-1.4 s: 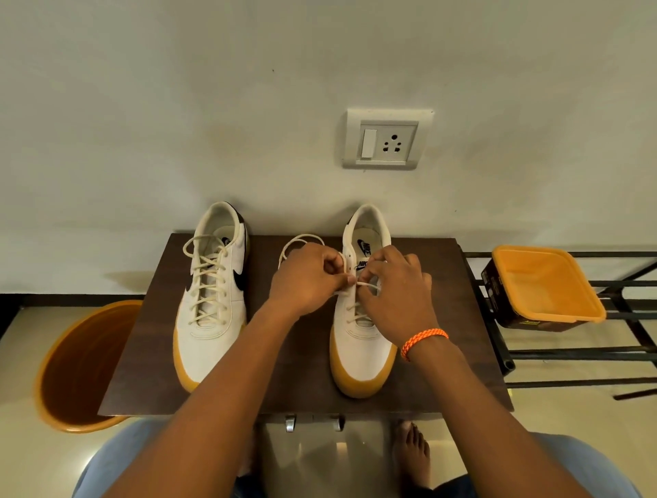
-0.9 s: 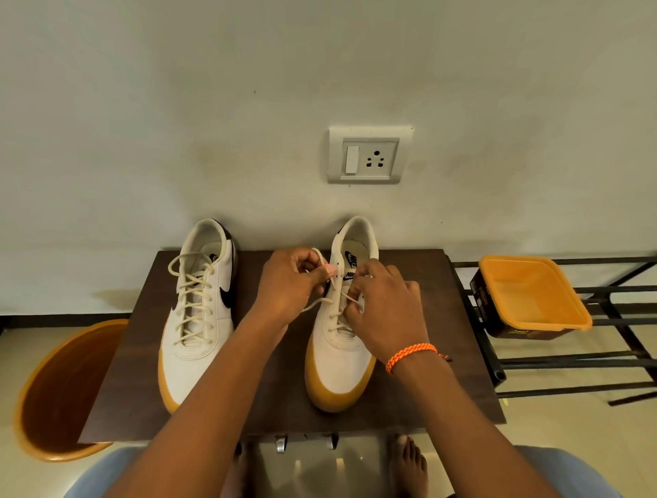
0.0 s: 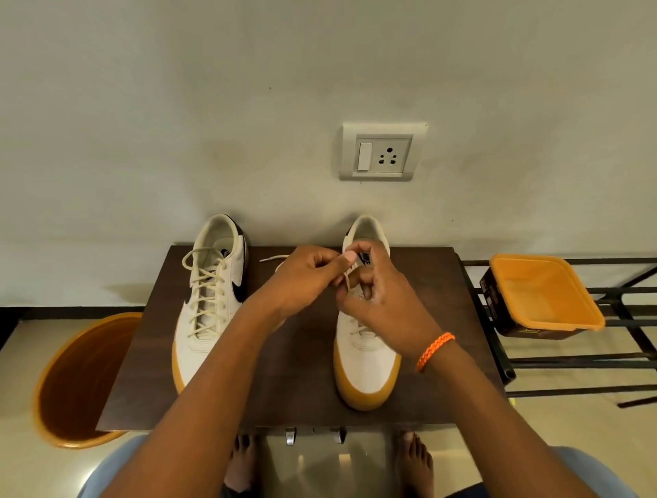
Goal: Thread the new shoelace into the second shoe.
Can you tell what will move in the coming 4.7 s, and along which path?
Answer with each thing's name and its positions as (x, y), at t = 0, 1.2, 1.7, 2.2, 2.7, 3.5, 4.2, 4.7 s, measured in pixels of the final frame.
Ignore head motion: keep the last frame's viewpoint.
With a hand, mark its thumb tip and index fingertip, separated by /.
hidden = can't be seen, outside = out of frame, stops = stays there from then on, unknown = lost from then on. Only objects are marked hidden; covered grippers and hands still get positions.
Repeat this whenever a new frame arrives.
cream shoelace: (351, 284) (365, 310) (363, 311) (369, 310) (372, 313) (369, 310) (373, 302) (373, 302)
left hand: (351, 250)/(338, 285) (370, 262)/(375, 277) (376, 271)/(373, 268) (365, 281)/(358, 275) (369, 283)/(359, 278) (364, 291)/(374, 292) (386, 299)/(377, 291) (387, 298)/(378, 290)
right hand: (339, 297)/(344, 254) (385, 261)/(368, 269) (379, 273)/(378, 273) (399, 284)/(385, 287) (399, 285)/(385, 291) (396, 296)/(387, 293) (393, 290)/(389, 293) (381, 292)/(386, 293)

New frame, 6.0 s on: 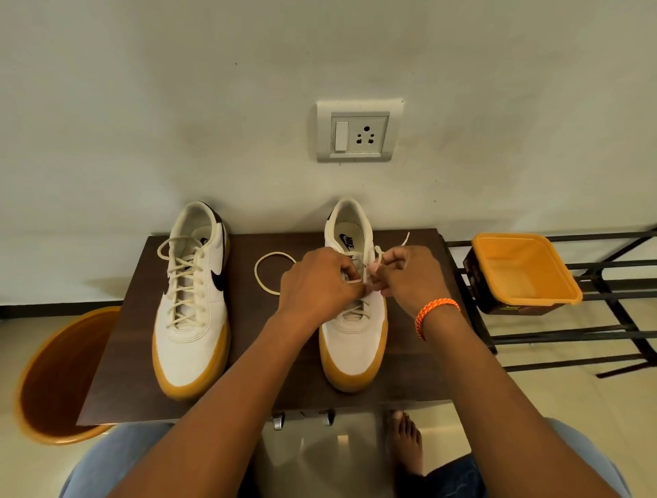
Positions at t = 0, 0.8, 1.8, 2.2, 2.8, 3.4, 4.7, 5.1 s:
cream shoelace: (361, 285) (365, 279) (351, 273) (363, 264) (330, 283) (351, 283) stops
left hand: (372, 283)/(357, 276) (375, 285)/(345, 275) (326, 222)/(336, 218) (315, 222)/(331, 221) (273, 191)/(269, 190) (357, 254)/(353, 235) (359, 245)/(361, 241) (352, 248)/(347, 246)
right hand: (373, 266)/(374, 268) (386, 256)/(385, 264) (361, 245)/(358, 206) (428, 203)/(407, 213) (328, 300)/(325, 307) (370, 241)/(358, 231) (368, 240)/(369, 239) (384, 245)/(372, 247)

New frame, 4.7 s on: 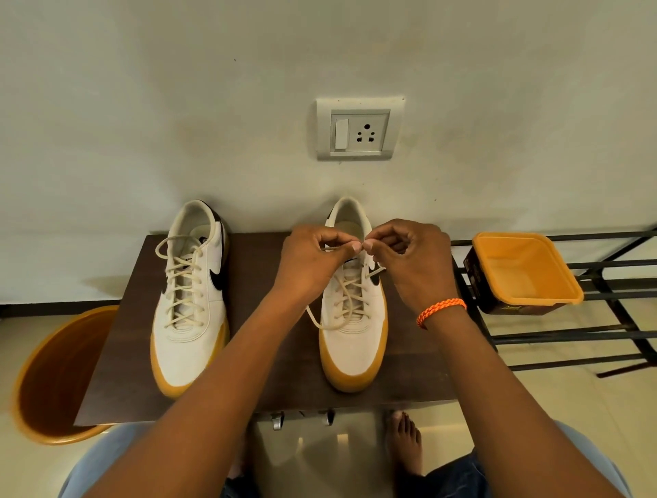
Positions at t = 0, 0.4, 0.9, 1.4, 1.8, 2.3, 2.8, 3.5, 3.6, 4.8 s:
cream shoelace: (350, 284) (353, 285) (357, 285) (358, 282) (360, 283) (375, 270) (373, 273) (378, 268) (376, 268) (361, 283)
left hand: (358, 245)/(361, 240) (352, 247)/(347, 245) (354, 255)/(351, 254) (356, 258)/(350, 254) (356, 256)/(357, 255) (377, 277)/(359, 256) (377, 275)/(359, 257) (381, 279)/(354, 260) (381, 279)/(354, 259) (356, 231)/(354, 268)
right hand: (368, 240)/(369, 238) (384, 245)/(372, 246) (392, 261)/(372, 263) (385, 266)/(372, 264) (372, 263)/(371, 263) (416, 221)/(411, 221) (383, 246)/(382, 247) (410, 227)/(406, 230) (409, 222)/(406, 228) (386, 278)/(376, 272)

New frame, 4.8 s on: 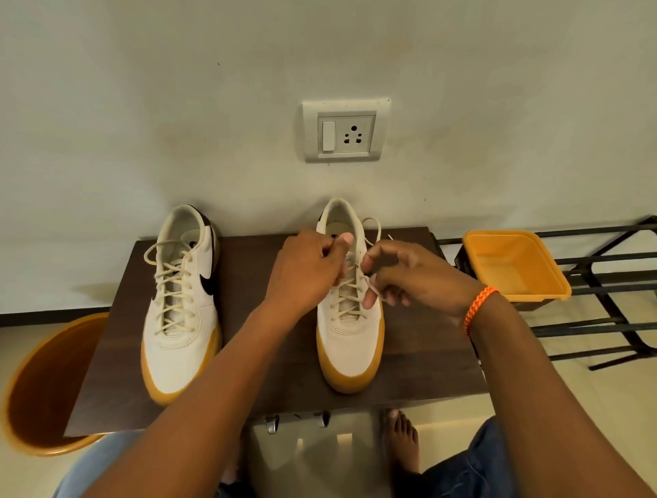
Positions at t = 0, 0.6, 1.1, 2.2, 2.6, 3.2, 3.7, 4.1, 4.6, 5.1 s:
cream shoelace: (351, 284) (351, 285) (354, 269) (346, 283) (347, 284) (346, 286) (345, 286) (346, 285) (344, 288) (342, 281)
left hand: (345, 232)/(345, 269) (356, 232)/(370, 232) (309, 219)/(324, 213) (333, 237)/(324, 210) (323, 237)/(327, 241) (335, 272)/(329, 266) (335, 272)/(327, 266) (335, 273)/(326, 268) (330, 264)/(327, 264) (327, 245)/(318, 250)
right hand: (376, 279)/(366, 272) (373, 245)/(360, 229) (424, 242)/(418, 257) (339, 245)/(334, 237) (349, 253)/(353, 249) (347, 266)/(343, 261) (342, 268)/(338, 259) (342, 269)/(336, 259) (344, 265)/(338, 267) (344, 261)/(341, 267)

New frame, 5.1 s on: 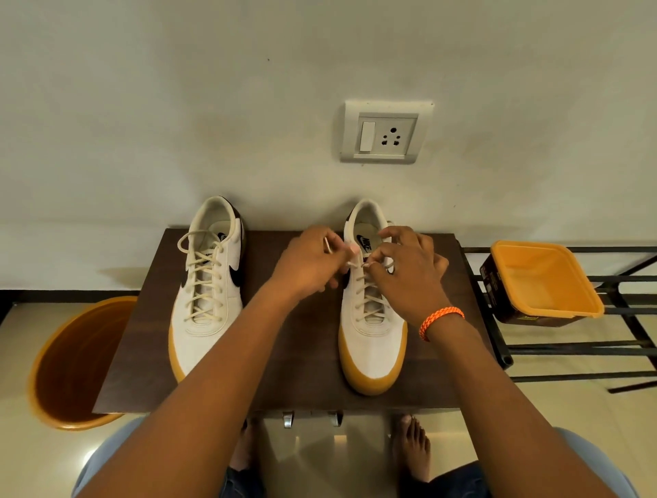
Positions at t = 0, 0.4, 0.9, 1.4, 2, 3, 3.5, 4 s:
left hand: (356, 245)/(345, 249) (358, 261)/(355, 270) (358, 246)/(345, 246) (342, 227)/(343, 235) (359, 258)/(354, 259) (314, 236)/(300, 240) (381, 238)/(386, 255) (353, 230)/(362, 219)
right hand: (371, 262)/(367, 268) (369, 269)/(367, 272) (376, 255)/(374, 259) (372, 265)/(373, 261) (369, 267)/(369, 261) (398, 271)/(398, 263) (400, 245)/(400, 243) (411, 239)/(393, 228)

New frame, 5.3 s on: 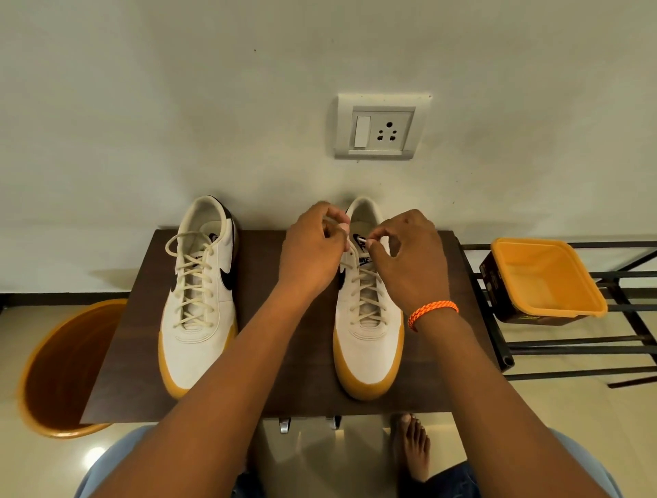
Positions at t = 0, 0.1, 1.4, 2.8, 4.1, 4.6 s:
cream shoelace: (365, 279) (365, 279) (362, 286) (361, 272) stops
left hand: (344, 223)/(348, 218) (342, 237)/(346, 239) (348, 247)/(348, 248) (355, 247)/(348, 249) (326, 216)/(327, 234) (330, 202)/(327, 247)
right hand: (370, 237)/(370, 237) (374, 245)/(374, 243) (362, 260)/(359, 252) (378, 242)/(373, 244) (366, 259)/(361, 243) (346, 253)/(354, 254)

